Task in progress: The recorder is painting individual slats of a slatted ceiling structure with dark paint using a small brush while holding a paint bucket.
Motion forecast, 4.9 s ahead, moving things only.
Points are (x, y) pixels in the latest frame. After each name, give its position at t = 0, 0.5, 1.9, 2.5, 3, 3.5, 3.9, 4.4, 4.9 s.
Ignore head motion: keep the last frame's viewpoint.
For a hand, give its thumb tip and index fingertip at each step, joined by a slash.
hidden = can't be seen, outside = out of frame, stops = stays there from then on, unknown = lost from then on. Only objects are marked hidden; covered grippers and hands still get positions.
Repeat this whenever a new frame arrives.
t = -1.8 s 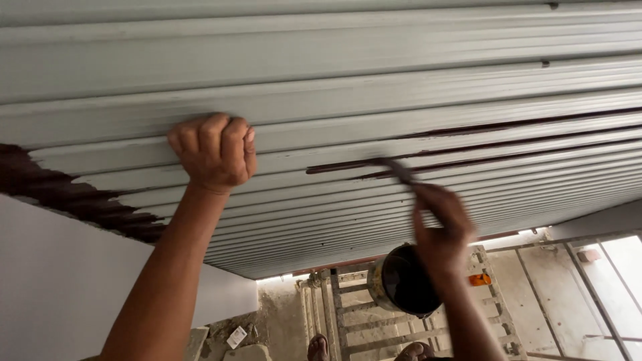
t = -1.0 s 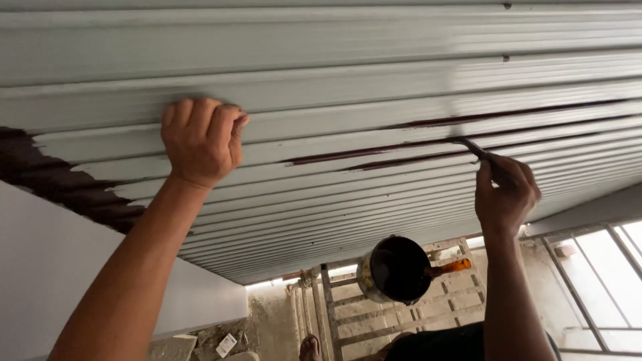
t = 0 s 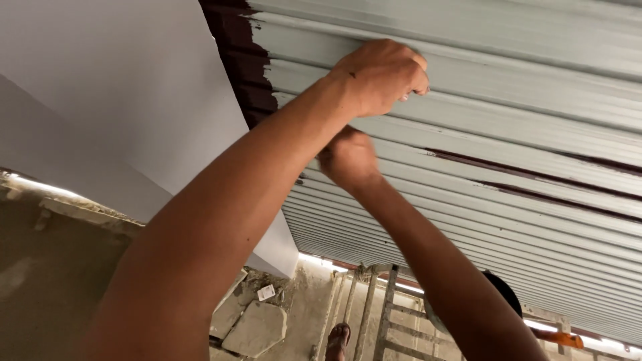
small dark paintbrush: (323, 153) (406, 160) (484, 306) (507, 322) (378, 191) (419, 197) (301, 175) (292, 177) (545, 211)
left hand: (396, 88)/(414, 94) (390, 88)/(394, 98) unknown
right hand: (325, 150)/(322, 145) (414, 183)/(401, 165) (473, 305)/(478, 298) (537, 347)/(524, 335) (381, 211)/(380, 204) (418, 222)/(413, 210) (294, 192)/(291, 178) (291, 189)/(289, 172) (542, 226)/(547, 217)

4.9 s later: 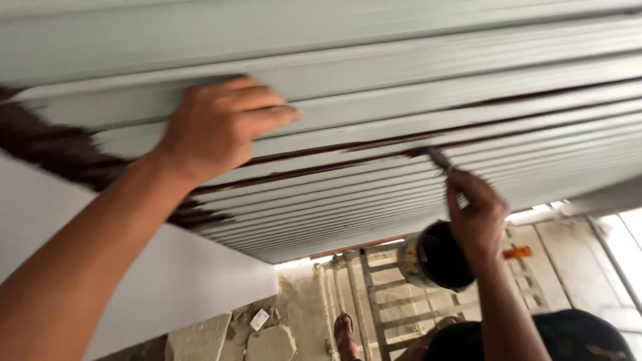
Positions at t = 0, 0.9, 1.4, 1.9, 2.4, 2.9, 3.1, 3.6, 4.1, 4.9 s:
small dark paintbrush: (445, 167) (442, 243) (447, 272) (415, 226) (417, 187) (243, 231) (231, 222) (231, 223) (305, 208) (501, 163)
left hand: (256, 110)/(292, 115) (267, 104)/(283, 111) (277, 106)/(290, 118) (277, 104)/(294, 113) (262, 110)/(292, 115) (277, 114)/(298, 121) (281, 117)/(299, 120) (285, 120)/(303, 123) (275, 118)/(301, 121) (249, 108)/(281, 121)
right hand: (448, 183)/(449, 173) (438, 238)/(445, 235) (446, 264)/(448, 262) (424, 242)/(433, 232) (421, 203)/(417, 196) (243, 253)/(240, 239) (235, 241)/(233, 229) (232, 240)/(229, 229) (316, 233)/(304, 218) (501, 168)/(506, 162)

